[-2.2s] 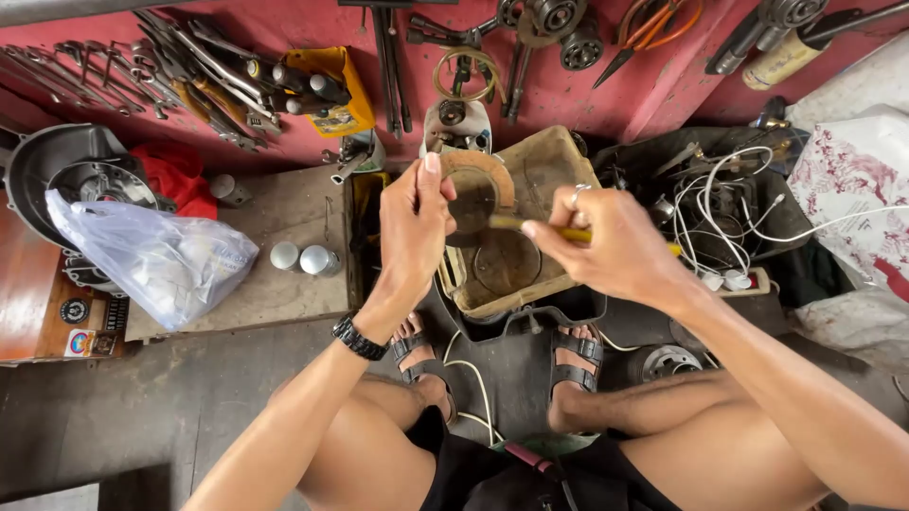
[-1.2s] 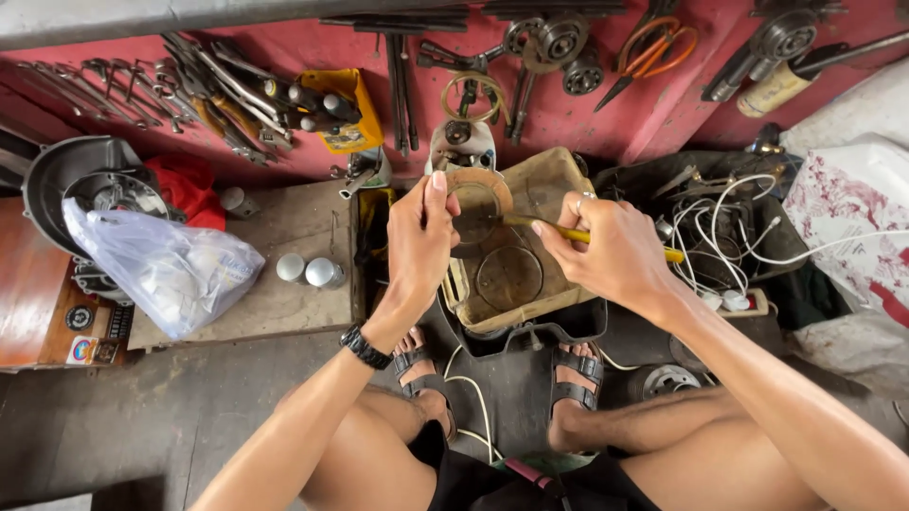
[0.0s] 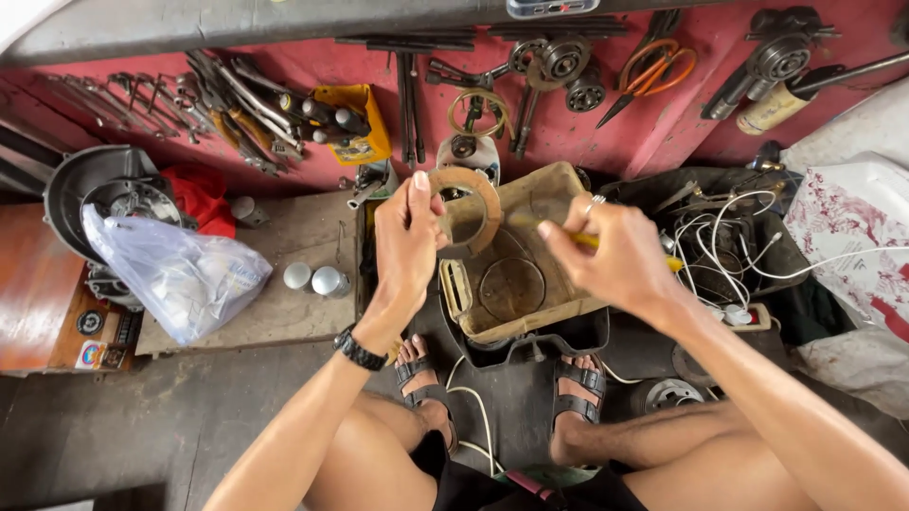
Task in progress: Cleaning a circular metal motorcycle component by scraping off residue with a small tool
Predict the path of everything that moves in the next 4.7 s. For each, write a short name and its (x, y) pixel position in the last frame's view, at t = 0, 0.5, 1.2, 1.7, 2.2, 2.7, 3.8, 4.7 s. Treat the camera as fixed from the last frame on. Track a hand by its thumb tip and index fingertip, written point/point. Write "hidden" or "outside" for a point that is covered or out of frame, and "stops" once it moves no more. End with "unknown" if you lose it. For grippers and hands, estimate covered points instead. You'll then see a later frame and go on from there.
ring-shaped clutch plate with brown lining: (457, 212) (457, 210) (472, 218) (469, 215) (471, 220) (474, 221) (484, 219) (482, 221)
yellow utility knife: (594, 243) (596, 235) (574, 251) (598, 245) (597, 247) (577, 255) (585, 256) (586, 252)
left hand: (417, 177)/(444, 215) (413, 177)/(441, 213) (433, 185)/(458, 223) (430, 181)/(454, 219) (436, 187)/(459, 226) (434, 187)/(458, 226) (449, 184)/(471, 224) (449, 185)/(470, 227)
right hand: (547, 232)/(569, 247) (554, 219)/(577, 238) (528, 239)/(551, 258) (551, 228)/(580, 253) (545, 237)/(577, 256) (529, 242)/(562, 258) (537, 246)/(565, 263) (542, 244)/(564, 259)

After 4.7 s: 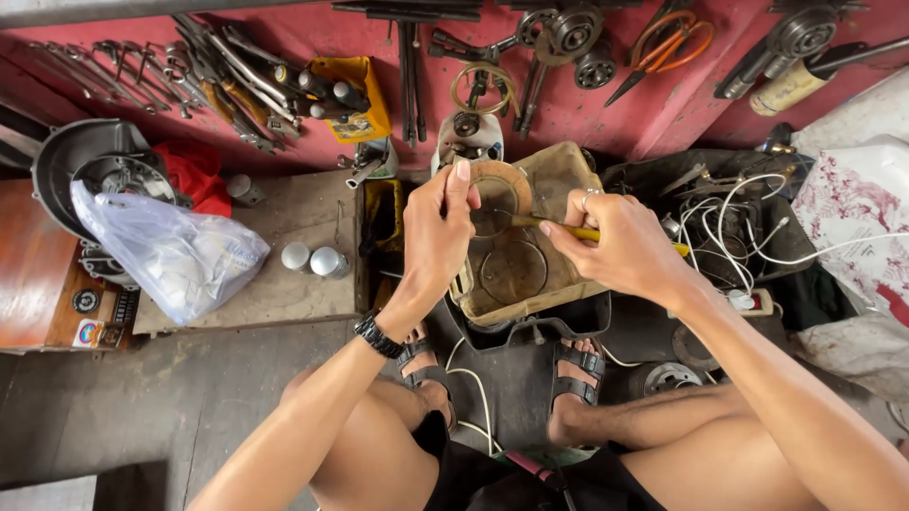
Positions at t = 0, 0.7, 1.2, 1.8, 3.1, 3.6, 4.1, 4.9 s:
ring-shaped clutch plate with brown lining: (490, 203) (488, 206) (490, 205) (481, 197) (521, 239) (527, 225) (505, 169) (510, 169)
yellow utility knife: (596, 236) (622, 231) (617, 236) (636, 220) (579, 221) (588, 199) (604, 195) (578, 238)
left hand: (457, 165)/(477, 209) (450, 168)/(472, 209) (458, 166)/(478, 209) (441, 157)/(466, 201) (521, 182)/(532, 231) (523, 183)/(531, 224) (466, 167)/(496, 190) (476, 174)/(510, 174)
right hand: (552, 227)/(573, 244) (575, 221)/(603, 239) (570, 224)/(596, 243) (587, 200)/(613, 225) (546, 228)/(549, 226) (562, 205)/(567, 218) (615, 155)/(570, 186) (545, 219)/(553, 247)

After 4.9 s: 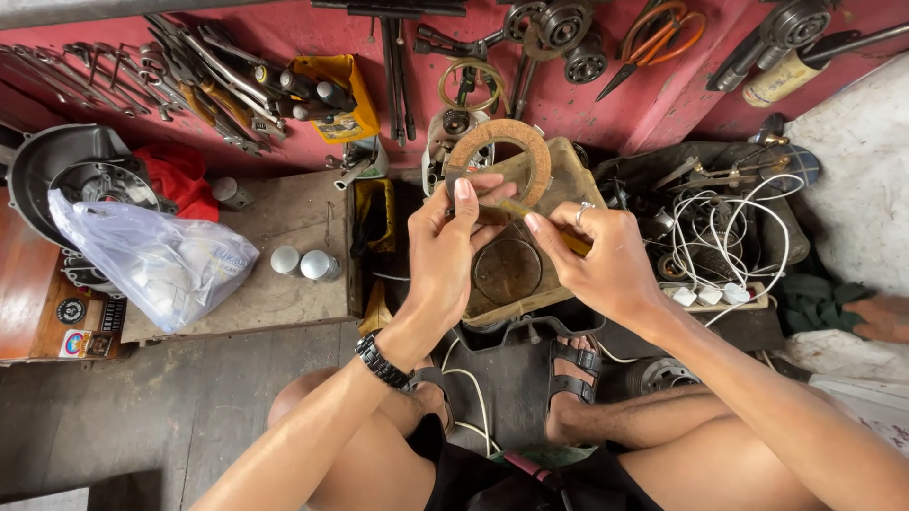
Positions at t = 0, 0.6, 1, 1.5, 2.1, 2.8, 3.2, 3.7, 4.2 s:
ring-shaped clutch plate with brown lining: (498, 170) (496, 178) (471, 172) (485, 178) (482, 184) (519, 213) (534, 205) (503, 227) (477, 170)
yellow utility knife: (571, 240) (583, 245) (625, 218) (611, 227) (619, 226) (608, 198) (611, 199) (574, 218) (582, 207)
left hand: (463, 177)/(499, 176) (463, 186)/(498, 198) (439, 180)/(472, 193) (451, 186)/(486, 200) (449, 190)/(480, 207) (492, 204)/(514, 234) (510, 206)/(514, 205) (484, 189)/(496, 207) (434, 157)/(463, 181)
right hand: (537, 221)/(545, 249) (546, 226)/(564, 262) (589, 191)/(604, 228) (568, 200)/(587, 237) (571, 209)/(594, 241) (564, 196)/(566, 197) (576, 186)/(573, 192) (536, 225)/(543, 236) (579, 178)/(548, 212)

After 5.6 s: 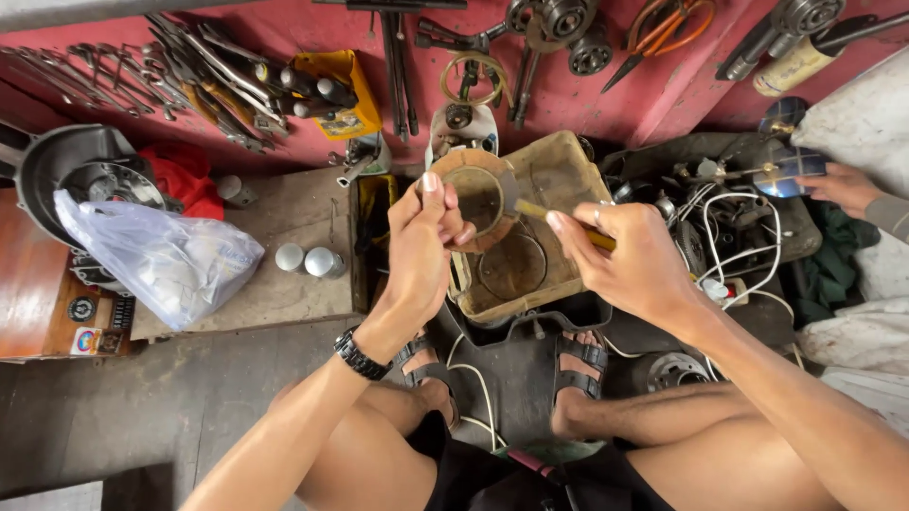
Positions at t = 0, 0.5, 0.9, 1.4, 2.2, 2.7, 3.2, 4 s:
yellow utility knife: (596, 238) (596, 249) (592, 250) (594, 253) (620, 248) (598, 248) (594, 242) (603, 249)
right hand: (562, 215)/(575, 251) (565, 231)/(578, 269) (552, 225)/(570, 265) (557, 229)/(576, 271) (575, 226)/(603, 263) (554, 230)/(574, 261) (553, 219)/(571, 252) (559, 225)/(576, 258)

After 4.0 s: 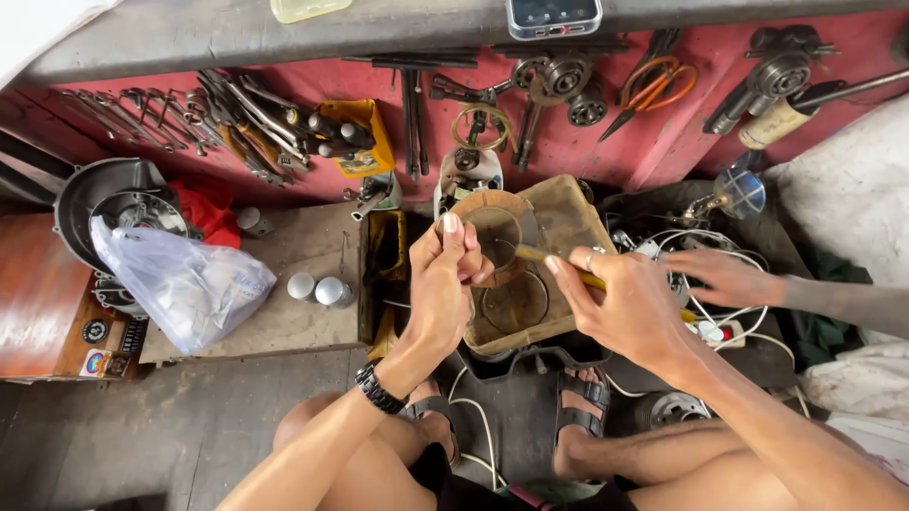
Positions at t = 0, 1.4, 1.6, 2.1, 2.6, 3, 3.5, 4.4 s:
ring-shaped clutch plate with brown lining: (491, 237) (474, 226) (479, 233) (495, 242) stops
left hand: (450, 216)/(472, 247) (431, 207)/(452, 241) (441, 214)/(460, 245) (451, 217)/(472, 251) (453, 218)/(470, 253) (458, 218)/(474, 253) (457, 217)/(471, 250) (451, 218)/(466, 250)
right hand: (558, 259)/(574, 291) (572, 250)/(591, 275) (562, 251)/(581, 279) (555, 262)/(573, 283) (551, 271)/(567, 289) (549, 261)/(571, 278) (552, 270)/(570, 289) (550, 272)/(567, 290)

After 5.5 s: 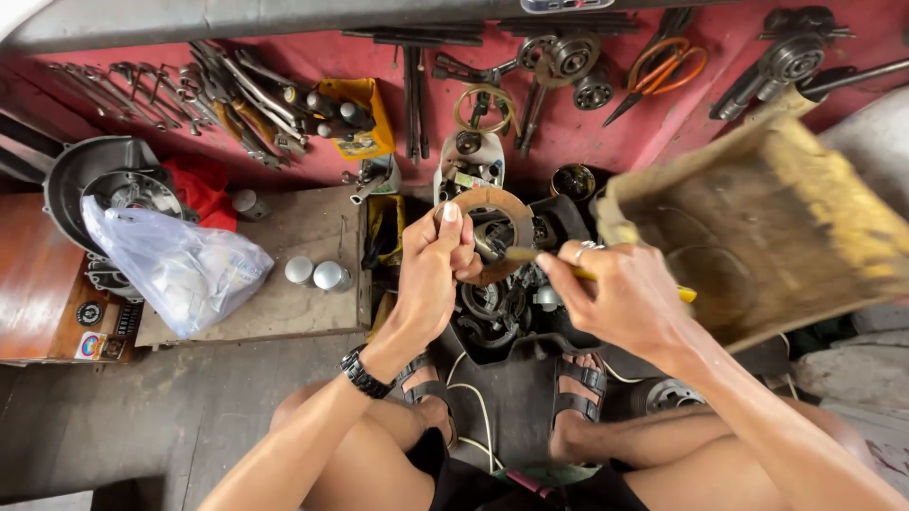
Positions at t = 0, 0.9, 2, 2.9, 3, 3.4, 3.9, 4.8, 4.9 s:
ring-shaped clutch plate with brown lining: (486, 234) (491, 237) (493, 237) (488, 232) (492, 236) (494, 236) (504, 240) (500, 238) (491, 236)
yellow utility knife: (596, 275) (593, 275) (600, 269) (624, 255) (618, 262) (617, 260) (607, 268) (605, 272) (616, 255)
right hand: (550, 263)/(565, 277) (553, 261)/(561, 284) (558, 254)/(571, 283) (573, 242)/(600, 260) (564, 256)/(589, 278) (563, 253)/(581, 278) (555, 266)/(572, 284) (550, 275)/(568, 294) (566, 250)/(583, 273)

